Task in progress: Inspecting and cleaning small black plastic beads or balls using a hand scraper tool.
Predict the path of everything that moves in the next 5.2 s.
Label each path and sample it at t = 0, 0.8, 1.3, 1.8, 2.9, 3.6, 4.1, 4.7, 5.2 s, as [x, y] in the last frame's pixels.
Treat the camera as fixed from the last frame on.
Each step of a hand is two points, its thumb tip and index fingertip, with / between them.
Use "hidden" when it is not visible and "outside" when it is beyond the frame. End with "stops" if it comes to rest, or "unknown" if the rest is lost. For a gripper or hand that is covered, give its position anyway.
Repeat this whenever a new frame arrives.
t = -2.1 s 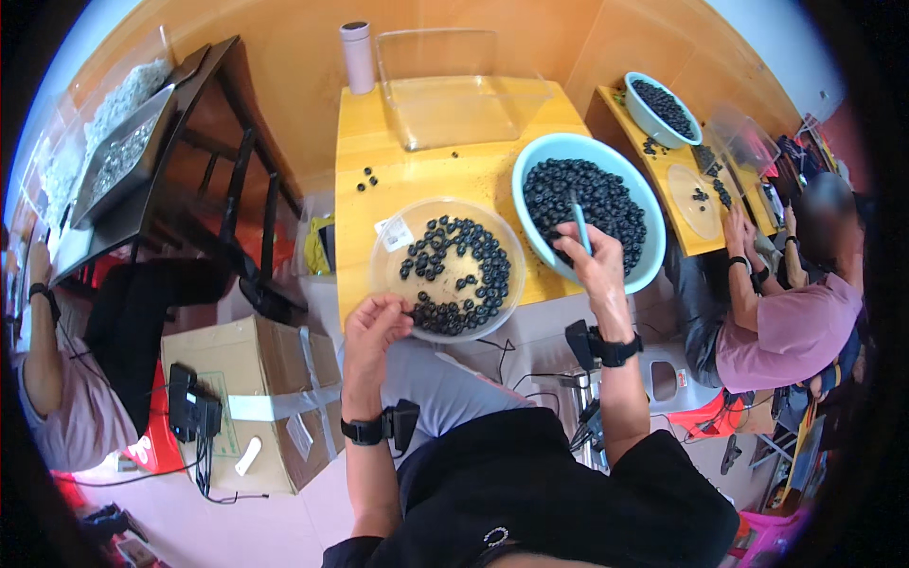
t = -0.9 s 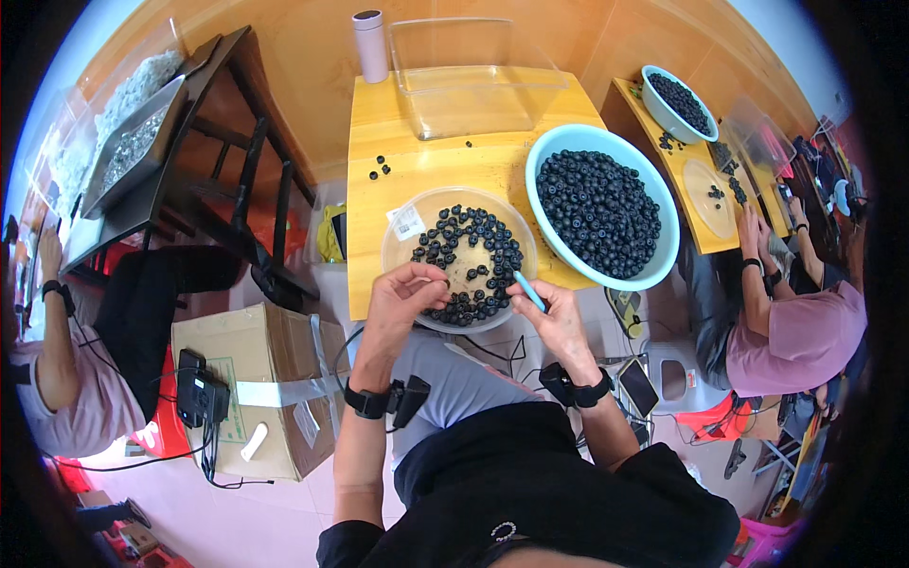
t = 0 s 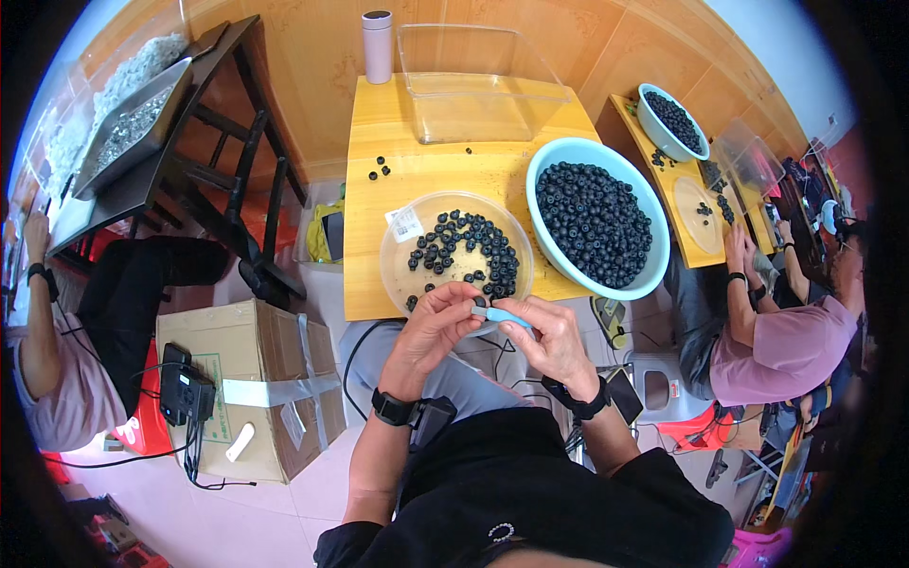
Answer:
light blue hand scraper: [501, 315] [529, 282] [499, 311] [516, 313] [560, 272] [539, 286] [514, 293] [499, 318] [496, 317]
small black bead: [480, 301] [481, 336] [482, 321] [492, 328] hidden hidden hidden hidden hidden
small black bead: hidden hidden hidden hidden hidden [453, 279] [477, 303] stops
left hand: [467, 304]/[474, 291] [468, 327]/[474, 317] [476, 325]/[472, 310] [485, 332]/[483, 322] [426, 280]/[423, 274] [450, 283]/[452, 276] [465, 302]/[474, 290] [461, 303]/[468, 292] [462, 308]/[469, 298]
right hand: [505, 326]/[503, 306] [531, 291]/[532, 277] [484, 329]/[481, 320] [499, 334]/[499, 321] [542, 285]/[535, 279] [524, 301]/[518, 295] [519, 302]/[506, 296] [505, 327]/[502, 309] [504, 327]/[501, 308]

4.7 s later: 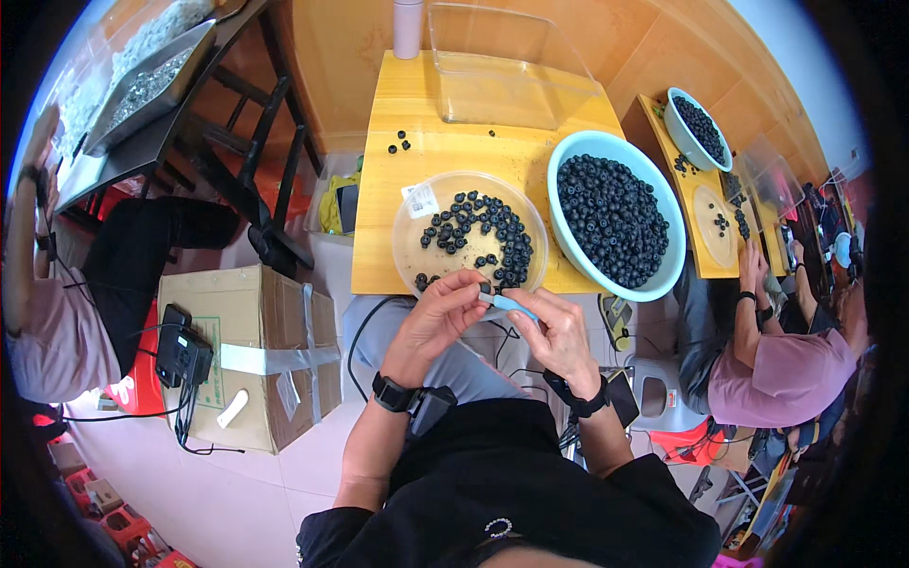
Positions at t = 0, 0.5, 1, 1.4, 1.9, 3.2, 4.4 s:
light blue hand scraper: [508, 305] [505, 303] [522, 276] [521, 298] [577, 259] [493, 277] [511, 304]
small black bead: [484, 288] [484, 291] [479, 314] [482, 303] hidden hidden hidden
left hand: [471, 286]/[479, 276] [471, 290]/[479, 282] [466, 308]/[476, 298] [468, 303]/[474, 290] [477, 303]/[477, 292] [468, 285]/[468, 274] [471, 290]/[479, 280]
right hand: [513, 315]/[513, 296] [512, 315]/[512, 295] [521, 291]/[521, 275] [513, 307]/[514, 286] [568, 266]/[572, 244] [495, 292]/[491, 276] [512, 314]/[514, 295]

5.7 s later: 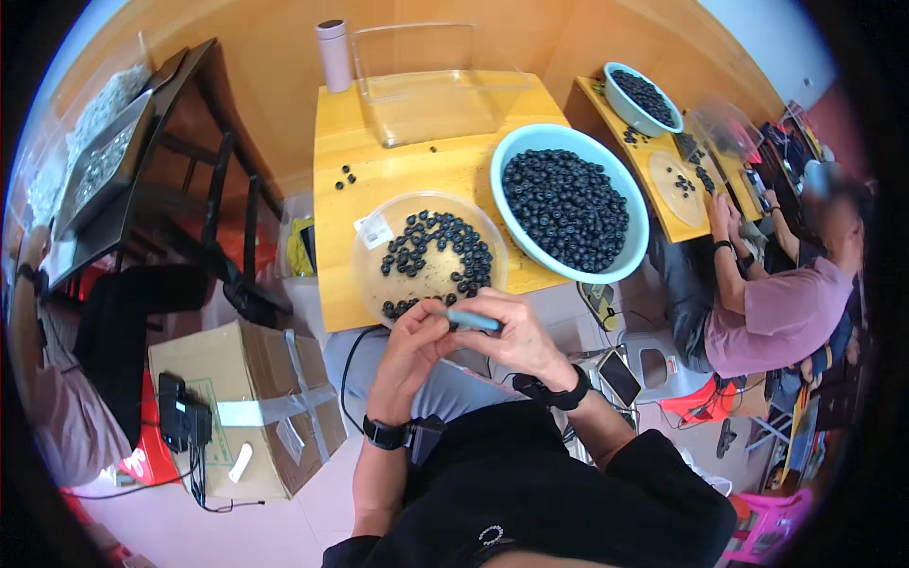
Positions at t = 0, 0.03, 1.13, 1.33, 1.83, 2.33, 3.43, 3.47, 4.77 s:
light blue hand scraper: [472, 319] [468, 320] [509, 244] [456, 263] [447, 265] [480, 290] [476, 318] [476, 316] [484, 324]
small black bead: hidden hidden hidden hidden hidden [452, 307] [452, 309] [453, 310] [466, 337]
left hand: [443, 320]/[443, 304] [443, 322]/[443, 306] [432, 315]/[436, 308] [432, 316]/[437, 307] [434, 315]/[438, 307] [439, 308]/[445, 296] [440, 313]/[446, 304] [440, 313]/[446, 304] [458, 333]/[456, 323]
right hand: [464, 331]/[461, 308] [461, 335]/[457, 311] [503, 256]/[501, 247] [470, 272]/[466, 268] [467, 277]/[462, 269] [457, 315]/[457, 288] [483, 324]/[477, 308] [483, 324]/[477, 308] [465, 345]/[465, 332]

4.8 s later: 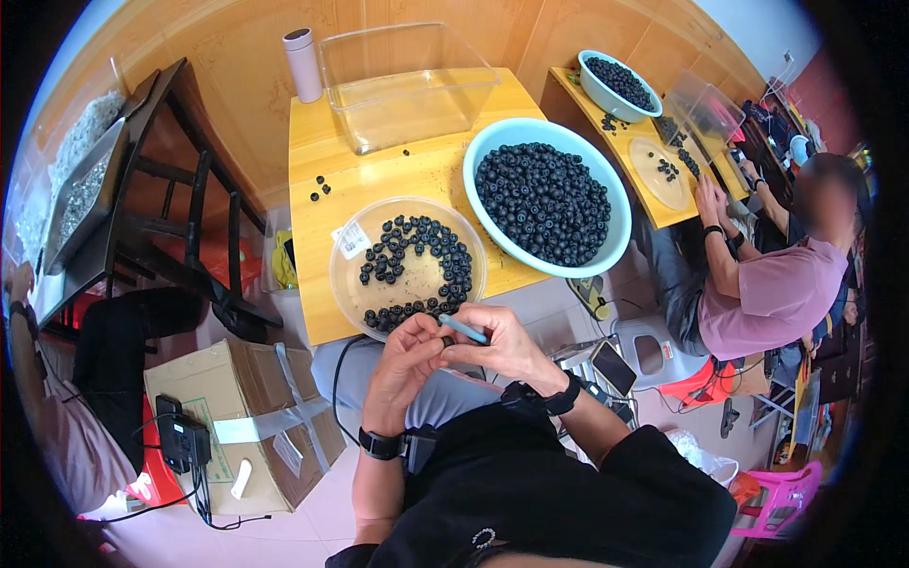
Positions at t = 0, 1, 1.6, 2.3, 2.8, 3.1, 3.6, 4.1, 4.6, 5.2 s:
light blue hand scraper: [463, 328] [492, 284] [493, 278] [485, 268] [485, 263] [486, 267] [483, 282] [468, 301] [454, 319] [453, 317]
small black bead: hidden hidden hidden hidden hidden [386, 287] [413, 310] [422, 306] [426, 311] [427, 319]
left hand: [438, 339]/[435, 329] [393, 343]/[403, 353] [390, 342]/[380, 325] [360, 317]/[360, 319] [384, 301]/[379, 291] [390, 293]/[380, 283] [409, 312]/[410, 296] [416, 314]/[414, 296] [415, 318]/[414, 305] [416, 323]/[414, 315]
right hand: [446, 351]/[444, 337] [481, 291]/[490, 273] [475, 290]/[482, 257] [470, 281]/[473, 259] [468, 275]/[471, 256] [471, 275]/[474, 258] [488, 292]/[473, 284] [474, 309]/[463, 300] [456, 326]/[449, 307] [458, 324]/[452, 306]

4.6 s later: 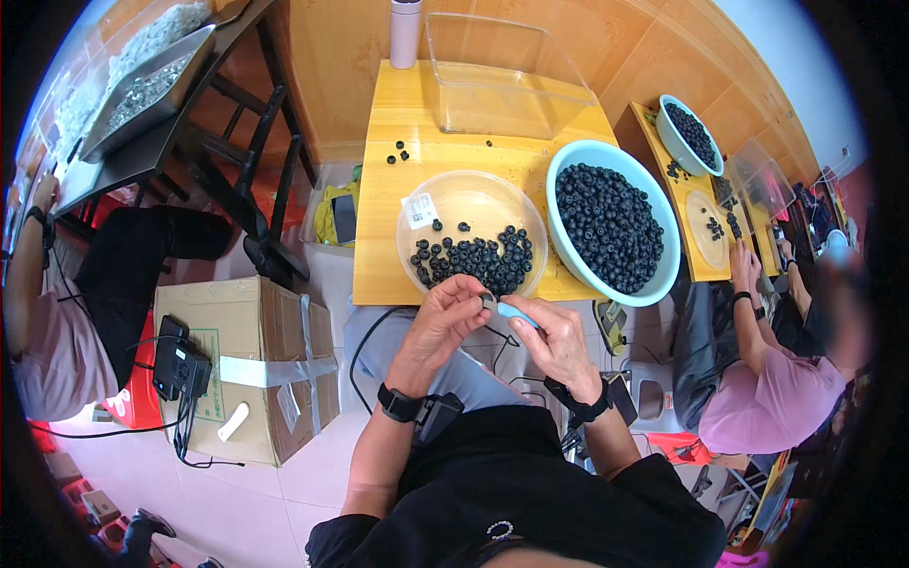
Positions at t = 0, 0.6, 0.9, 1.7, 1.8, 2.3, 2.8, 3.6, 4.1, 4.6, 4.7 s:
light blue hand scraper: [513, 312] [509, 311] [533, 295] [532, 324] [559, 314] [605, 280] [490, 274] [516, 320] [526, 310] [513, 319] [513, 318]
small black bead: [487, 298] [486, 306] [487, 315] [508, 334] [530, 320] hidden hidden hidden hidden hidden hidden
left hand: [476, 302]/[477, 289] [476, 307]/[475, 300] [478, 314]/[479, 306] [497, 337]/[495, 319] [501, 331]/[500, 314] [500, 346]/[499, 330] [492, 342]/[492, 330] [483, 308]/[481, 295] [480, 306]/[486, 290] [482, 311]/[487, 298] [482, 311]/[485, 301]
right hand: [513, 320]/[510, 300] [513, 319]/[511, 300] [536, 305]/[533, 291] [507, 344]/[509, 333] [532, 329]/[535, 315] [592, 283]/[601, 268] [498, 291]/[507, 285] [497, 313]/[507, 303] [526, 318]/[521, 305] [516, 326]/[514, 312] [516, 326]/[514, 312]

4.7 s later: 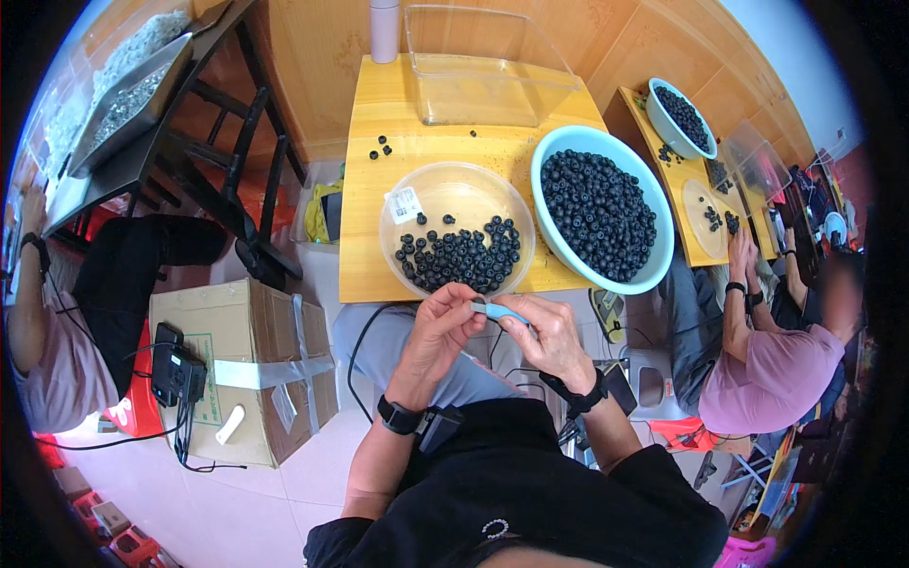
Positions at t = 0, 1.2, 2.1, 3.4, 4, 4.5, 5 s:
light blue hand scraper: [500, 311] [502, 316] [635, 255] [482, 314] [499, 322] [499, 322] [522, 288]
small black bead: [479, 301] [474, 331] hidden hidden hidden hidden hidden
left hand: [467, 305]/[471, 294] [470, 333]/[463, 320] [484, 330]/[484, 317] [472, 315]/[474, 302] [463, 313]/[470, 299] [463, 314]/[467, 306] [459, 320]/[463, 312]
right hand: [503, 318]/[501, 305] [478, 335]/[481, 331] [618, 256]/[628, 242] [486, 322]/[478, 298] [504, 331]/[503, 316] [501, 329]/[501, 315] [522, 296]/[521, 282]

